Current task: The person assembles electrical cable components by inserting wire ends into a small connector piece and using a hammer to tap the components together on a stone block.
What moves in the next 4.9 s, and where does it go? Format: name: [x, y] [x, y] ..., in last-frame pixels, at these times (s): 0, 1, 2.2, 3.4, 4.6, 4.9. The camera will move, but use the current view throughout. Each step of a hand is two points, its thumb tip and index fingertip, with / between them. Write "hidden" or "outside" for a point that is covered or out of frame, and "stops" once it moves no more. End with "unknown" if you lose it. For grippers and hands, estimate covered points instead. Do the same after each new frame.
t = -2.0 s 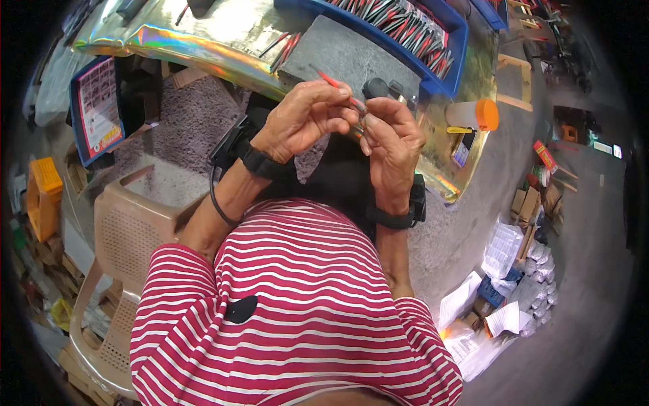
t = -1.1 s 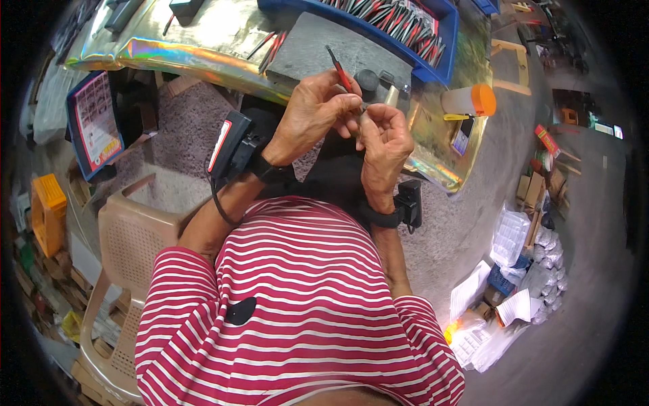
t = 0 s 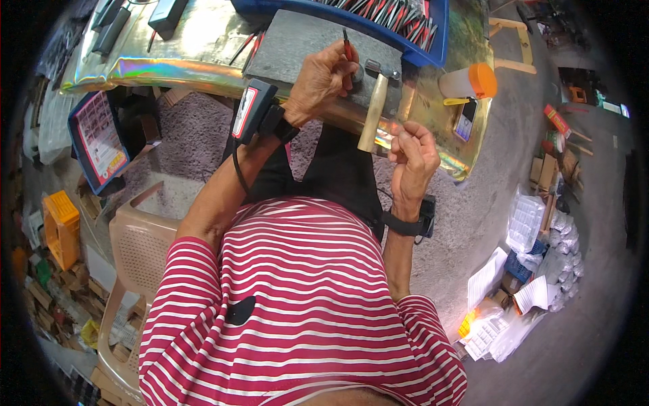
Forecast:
wooden-handled hammer: [376, 105] [376, 105] [381, 103] [426, 94] [376, 107] [377, 109]
red and grey tweezer-like component: [349, 53] [343, 51] [369, 63] [378, 65] outside hidden
left hand: [356, 66]/[358, 64] [351, 63]/[353, 63] [358, 73]/[362, 68] [360, 74]/[366, 68] outside outside
right hand: [407, 131]/[408, 124] [389, 126]/[388, 122] [381, 111]/[370, 115] [434, 124]/[441, 126] [378, 126]/[363, 134] [379, 124]/[364, 133]

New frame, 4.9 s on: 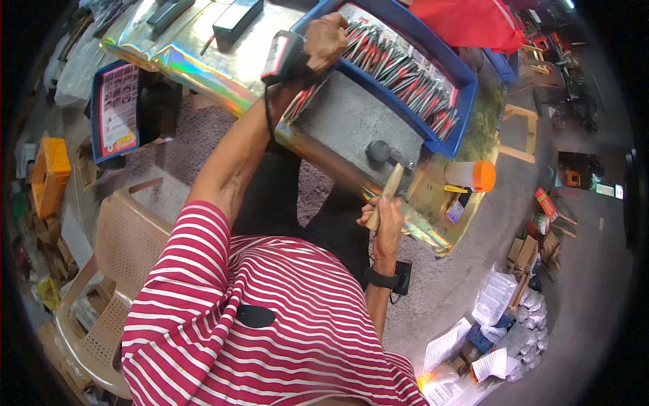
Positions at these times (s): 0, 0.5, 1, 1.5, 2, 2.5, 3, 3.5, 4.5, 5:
wooden-handled hammer: [390, 188] [401, 199] stops
red and grey tweezer-like component: hidden hidden [283, 78] [280, 80] [303, 92] [319, 111] [332, 125] [353, 148] [376, 171] [372, 171]
left hand: [337, 31]/[341, 25] [287, 92]/[289, 87] [270, 85]/[271, 77] [276, 85]/[275, 88] [297, 96]/[298, 96] [310, 111]/[313, 110] [329, 128]/[332, 127] [351, 151]/[353, 150] [374, 159]/[382, 167] [373, 160]/[379, 167]
right hand: [387, 198]/[370, 202] [401, 199]/[387, 200] [427, 200]/[423, 200] [428, 186]/[427, 186] [426, 187]/[427, 190] [427, 191]/[427, 193] [420, 188]/[425, 189] [421, 200]/[422, 202] [396, 194]/[397, 181] [390, 192]/[393, 183]

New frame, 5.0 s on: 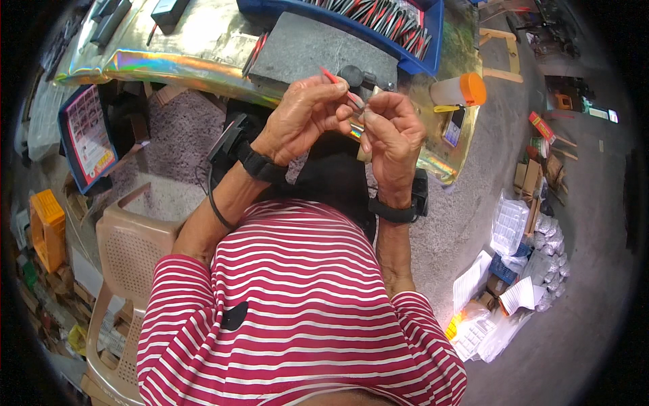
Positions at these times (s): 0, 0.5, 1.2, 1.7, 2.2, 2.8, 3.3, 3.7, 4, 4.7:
wooden-handled hammer: [376, 91] [376, 91] [376, 91] [376, 91] [376, 91] [376, 91] [376, 91] [376, 115] [428, 102] [525, 120]
red and grey tweezer-like component: [344, 89] [333, 75] [340, 60] [344, 52] [343, 51] [350, 55] [363, 65] [366, 67] stops
left hand: [343, 81]/[352, 88] [348, 87]/[351, 84] [351, 71]/[352, 69] [352, 65]/[352, 64] [351, 63]/[352, 62] [353, 66]/[354, 65] [352, 72]/[358, 68] [353, 79]/[360, 71] stops
right hand: [372, 112]/[373, 102] [363, 113]/[369, 107] [359, 101]/[364, 91] [390, 125]/[391, 119] [394, 131]/[393, 125] [391, 135]/[389, 129] [378, 127]/[376, 131] [371, 122]/[365, 125] [424, 121]/[415, 128] [477, 132]/[480, 130]

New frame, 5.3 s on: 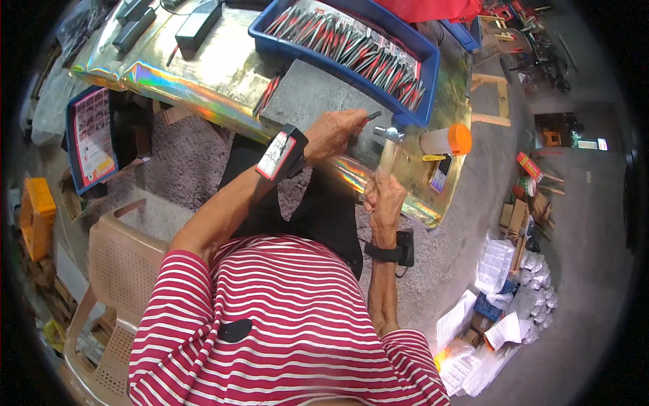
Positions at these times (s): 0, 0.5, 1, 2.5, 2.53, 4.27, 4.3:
red and grey tweezer-like component: [366, 119] [346, 33] hidden hidden hidden hidden hidden
red and grey tweezer-like component: hidden hidden hidden [272, 83] [273, 83] [256, 63] [265, 63]
left hand: [356, 130]/[360, 122] [349, 41]/[348, 37] [328, 35]/[324, 31] [269, 87]/[263, 81] [271, 87]/[264, 81] [271, 61]/[266, 61] [279, 63]/[272, 61]
right hand: [381, 169]/[372, 179] [366, 171]/[354, 178] [404, 179]/[401, 179] [408, 164]/[412, 174] [408, 165]/[412, 175] [411, 165]/[409, 165] [412, 163]/[409, 163]

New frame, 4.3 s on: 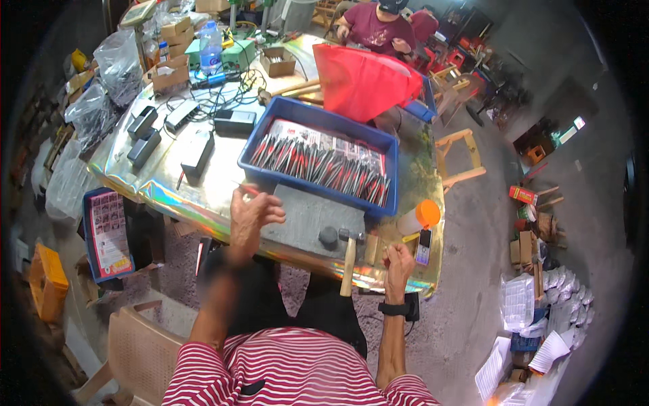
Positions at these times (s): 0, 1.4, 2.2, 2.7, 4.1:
red and grey tweezer-like component: [253, 192] [315, 227] [313, 231] [321, 215] [335, 221]
left hand: [263, 192]/[258, 189] [320, 227]/[324, 223] [321, 238]/[321, 233] [328, 224]/[327, 221] [327, 234]/[333, 227]
right hand: [392, 246]/[390, 247] [347, 236]/[348, 235] [333, 253]/[327, 241] [351, 257]/[347, 248] [350, 259]/[340, 261]

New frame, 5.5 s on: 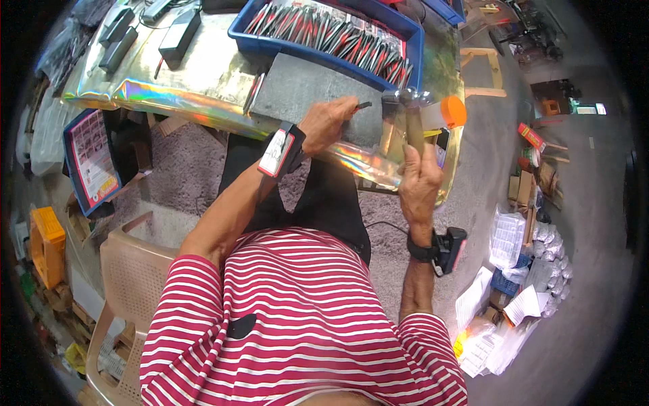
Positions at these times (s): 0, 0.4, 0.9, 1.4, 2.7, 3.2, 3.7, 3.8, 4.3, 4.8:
wooden-handled hammer: [415, 130] [366, 148] [361, 153] stops
red and grey tweezer-like component: [358, 108] [356, 106] [323, 24] hidden hidden hidden hidden hidden hidden hidden
red and grey tweezer-like component: hidden hidden hidden hidden hidden [250, 83] [244, 83] [242, 81] [275, 98] [322, 128]
left hand: [346, 116]/[350, 111] [344, 115]/[352, 107] [330, 36]/[329, 35] [311, 32]/[305, 28] [247, 93]/[244, 86] [243, 92]/[245, 81] [240, 92]/[235, 94] [240, 92]/[236, 93] [291, 101]/[291, 100] [322, 126]/[324, 125]
right hand: [405, 147]/[409, 153] [369, 148]/[357, 158] [373, 157]/[364, 166] [403, 146]/[400, 144] [404, 140]/[407, 149] [400, 145]/[402, 146] [407, 144]/[407, 143] [407, 142]/[407, 142] [365, 124]/[362, 122] [362, 131]/[357, 130]

